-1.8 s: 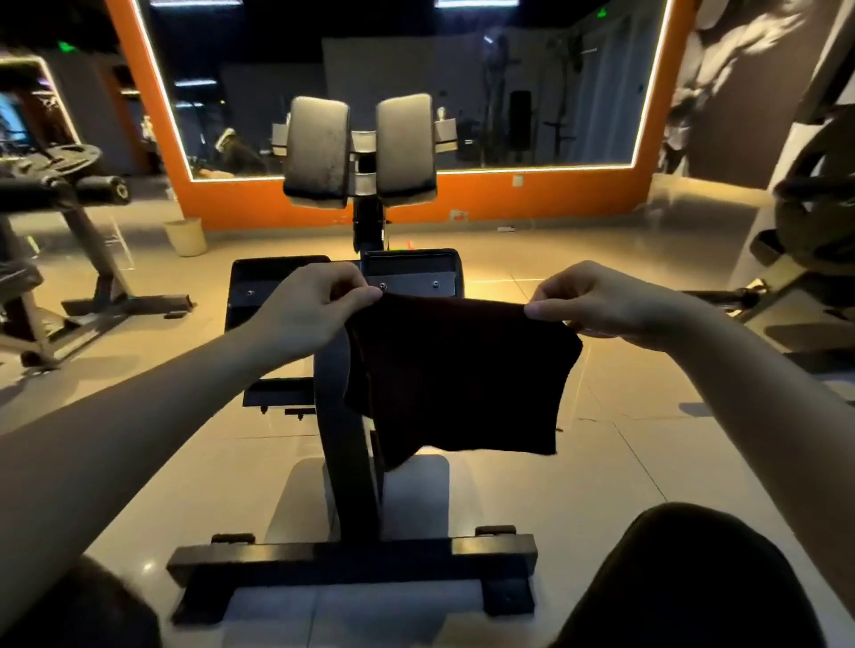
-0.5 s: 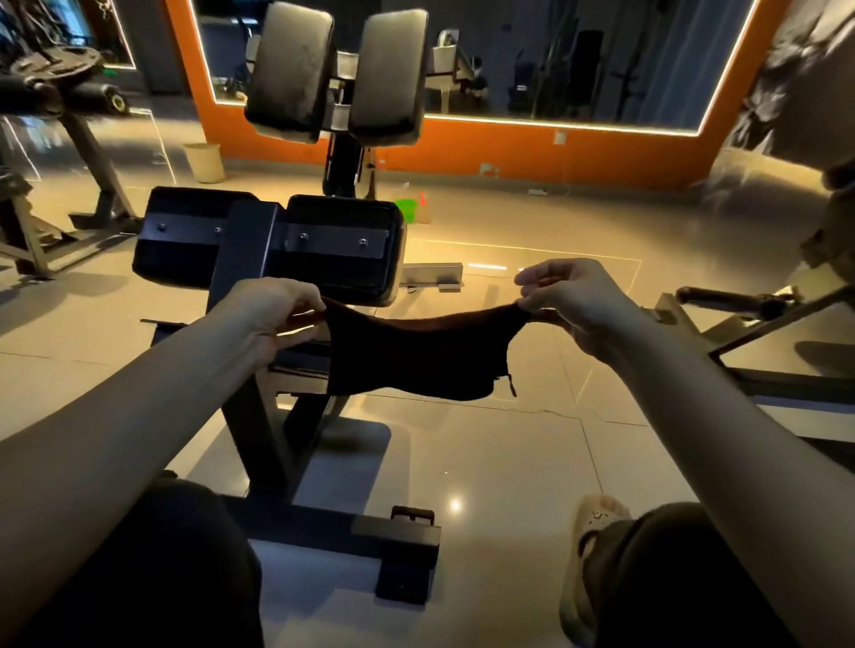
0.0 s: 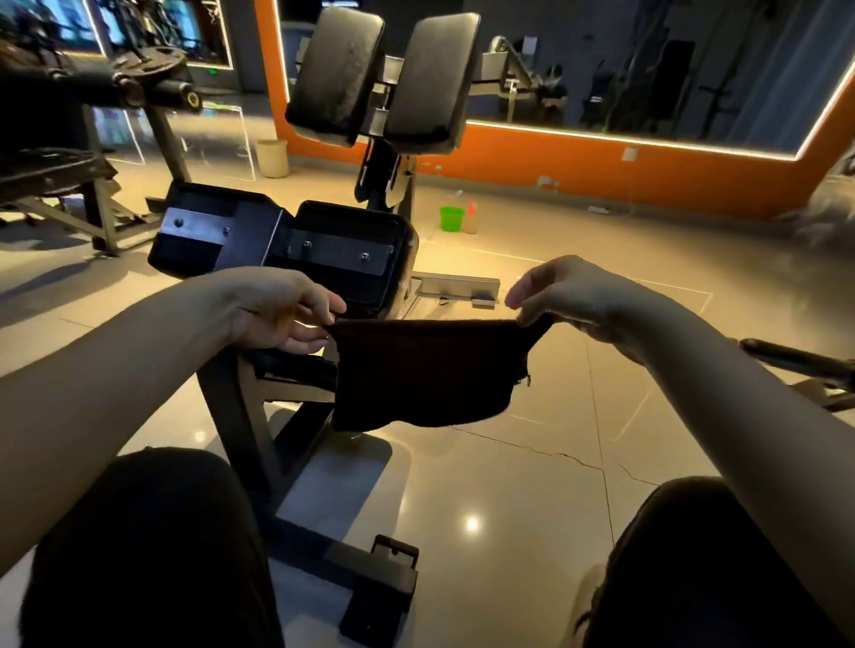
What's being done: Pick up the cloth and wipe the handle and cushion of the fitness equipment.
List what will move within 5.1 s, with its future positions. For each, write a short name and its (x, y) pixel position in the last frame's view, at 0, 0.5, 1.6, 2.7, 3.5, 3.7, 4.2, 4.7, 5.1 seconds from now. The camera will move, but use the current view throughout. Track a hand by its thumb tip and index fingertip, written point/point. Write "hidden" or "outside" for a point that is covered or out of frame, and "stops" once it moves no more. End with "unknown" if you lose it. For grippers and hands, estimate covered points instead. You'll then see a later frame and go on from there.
dark maroon cloth: (430, 370) (476, 361) (462, 356) (458, 276) (483, 311) (484, 302) (488, 300) (490, 301) (470, 318)
left hand: (329, 324)/(351, 311) (355, 332)/(373, 339) (435, 321)/(428, 333) (430, 236)/(428, 243) (458, 295)/(428, 284) (464, 307)/(441, 286) (474, 290)/(461, 277) (477, 286)/(476, 290) (455, 291)/(440, 291)
right hand: (519, 317)/(510, 307) (534, 317)/(527, 314) (485, 302)/(481, 303) (477, 258)/(462, 264) (485, 276)/(475, 274) (490, 280)/(477, 267) (488, 271)/(483, 268) (500, 284)/(500, 284) (464, 292)/(467, 298)

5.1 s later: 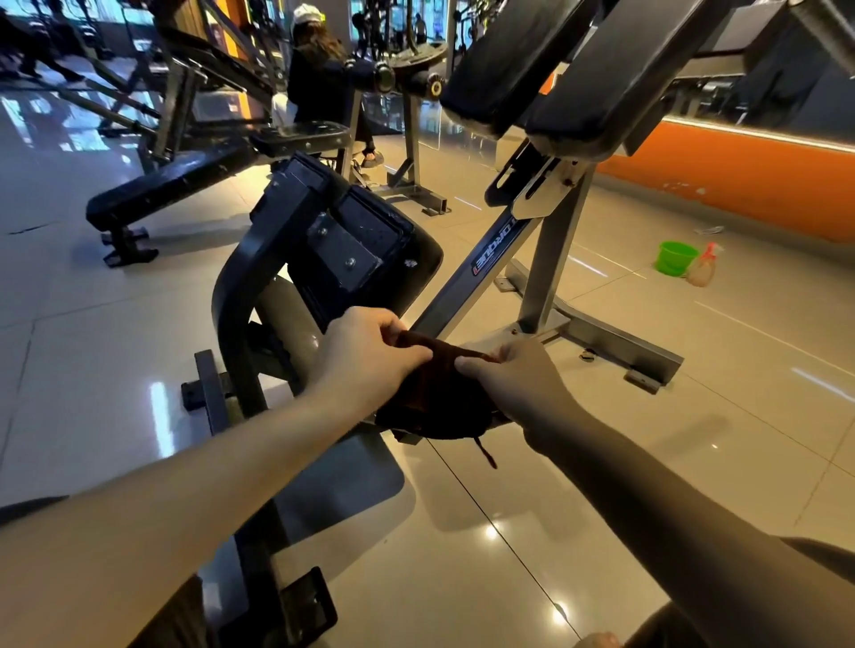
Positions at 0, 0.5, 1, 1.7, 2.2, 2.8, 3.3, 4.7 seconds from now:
dark maroon cloth: (441, 394) (487, 362) (428, 373) (390, 341) (421, 288) (408, 317) (387, 340) (375, 350)
left hand: (428, 347)/(411, 340) (472, 361)/(477, 334) (414, 372)/(407, 367) (350, 302)/(362, 255) (345, 306)/(357, 253) (355, 305)/(361, 254) stops
right hand: (454, 355)/(463, 365) (499, 339)/(492, 338) (432, 335)/(440, 330) (375, 336)/(384, 322) (407, 283)/(423, 268) (395, 309)/(409, 300) (374, 329)/(386, 321) (362, 334)/(376, 333)

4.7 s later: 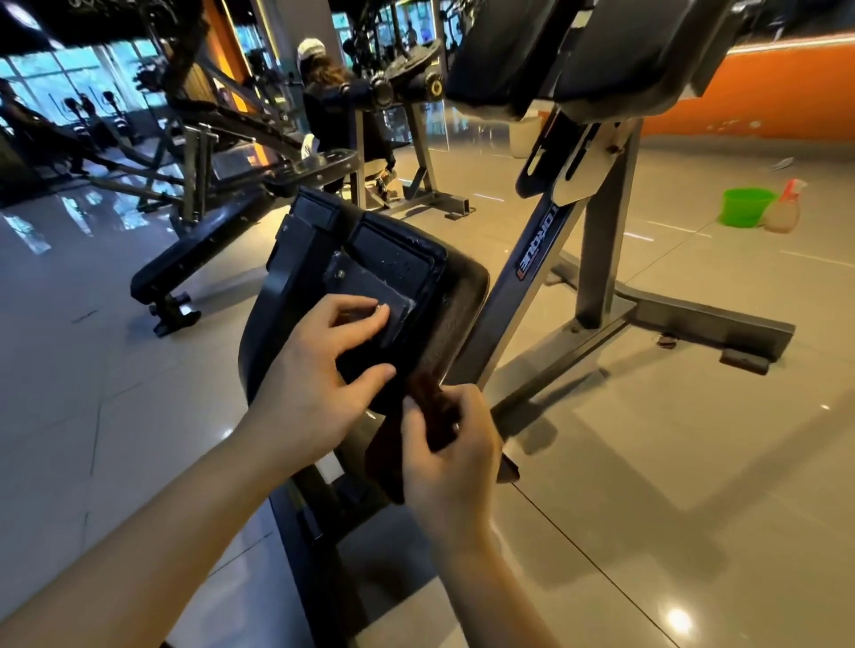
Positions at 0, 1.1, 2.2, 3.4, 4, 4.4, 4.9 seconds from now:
dark maroon cloth: (425, 417) (476, 312) (474, 304) (395, 436) (438, 361) (498, 312) (522, 330)
left hand: (391, 368)/(388, 301) (386, 365)/(384, 300) (388, 360)/(390, 300) (362, 357)/(390, 305) (346, 345)/(383, 306) (365, 329)/(380, 293) (415, 303)/(383, 313)
right hand: (404, 400)/(422, 395) (455, 301)/(474, 280) (449, 296)/(467, 275) (364, 423)/(376, 399) (411, 360)/(434, 341) (510, 272)/(533, 250) (509, 299)/(514, 274)

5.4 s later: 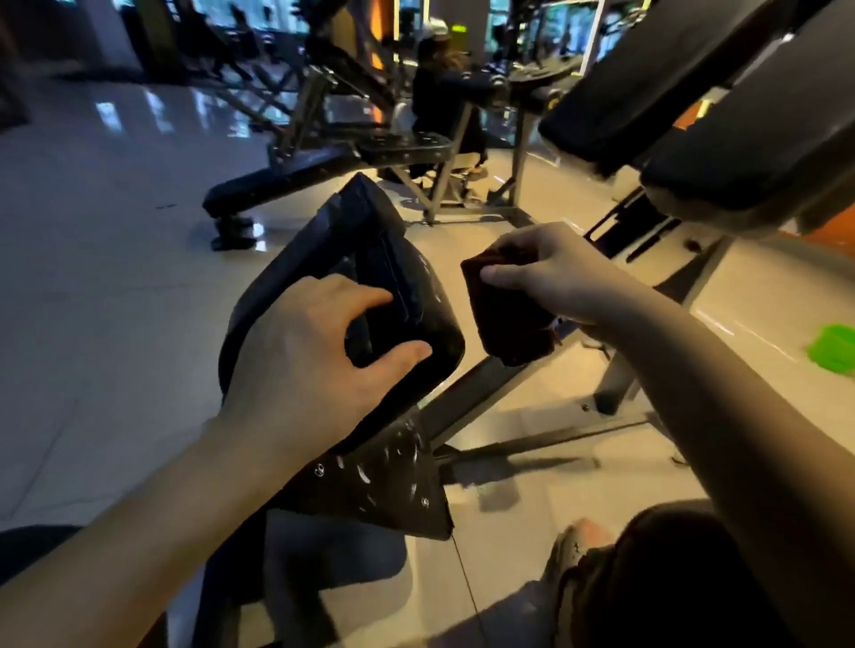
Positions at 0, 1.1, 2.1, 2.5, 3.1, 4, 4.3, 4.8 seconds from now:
dark maroon cloth: (509, 309) (459, 306) (460, 305) (471, 305) (445, 271) (431, 252) (443, 275) (432, 255)
left hand: (425, 343)/(390, 286) (482, 350)/(410, 297) (485, 349)/(405, 302) (486, 349)/(416, 309) (511, 339)/(403, 300) (495, 341)/(407, 291) (514, 332)/(418, 294) (487, 346)/(411, 291)
right hand: (478, 267)/(479, 250) (446, 293)/(437, 284) (444, 292)/(436, 278) (447, 302)/(453, 292) (427, 259)/(424, 250) (419, 235)/(417, 235) (430, 270)/(424, 258) (416, 233)/(412, 232)

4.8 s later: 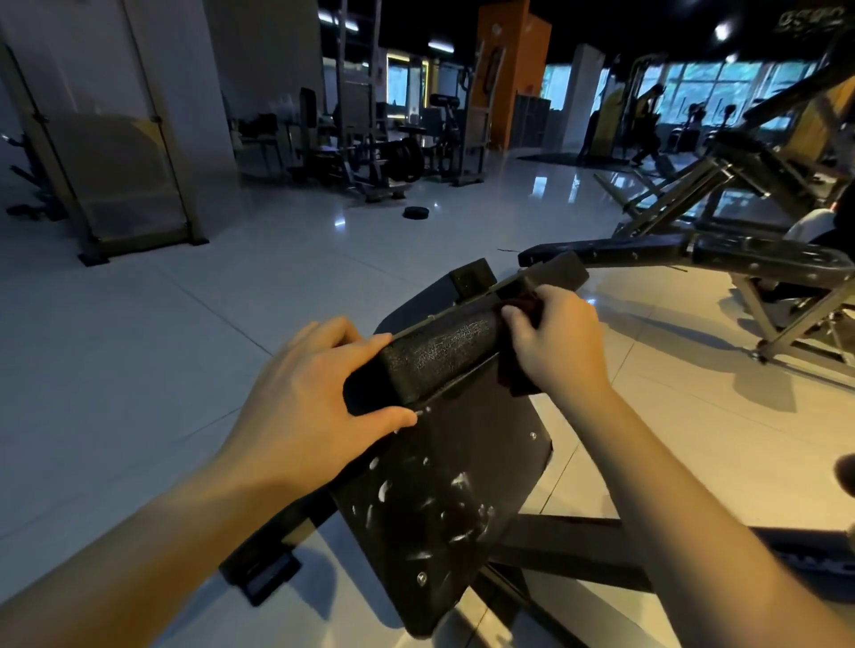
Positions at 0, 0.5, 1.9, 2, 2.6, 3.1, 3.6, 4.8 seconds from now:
dark maroon cloth: (517, 334) (514, 341) (441, 361) (499, 329) (439, 358) (485, 325) (522, 308) (472, 390)
right hand: (502, 304)/(510, 304) (505, 312)/(512, 310) (420, 344)/(429, 336) (480, 316)/(489, 311) (425, 346)/(430, 336) (469, 311)/(474, 300) (509, 287)/(516, 288) (452, 378)/(458, 367)

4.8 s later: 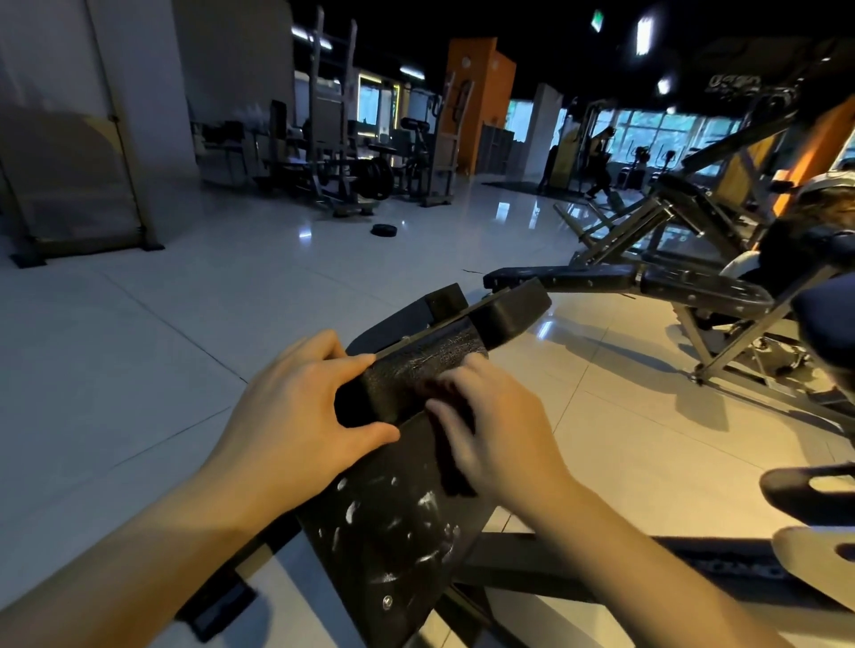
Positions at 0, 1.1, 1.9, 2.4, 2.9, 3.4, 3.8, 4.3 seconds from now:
dark maroon cloth: (448, 412) (485, 358) (475, 373) (497, 370) (491, 353) (501, 358) (500, 362) (486, 354)
right hand: (429, 400)/(435, 389) (466, 340)/(474, 335) (452, 355)/(459, 348) (478, 345)/(486, 341) (477, 328)/(485, 330) (487, 337)/(496, 334) (486, 339)/(493, 337) (470, 332)/(478, 331)

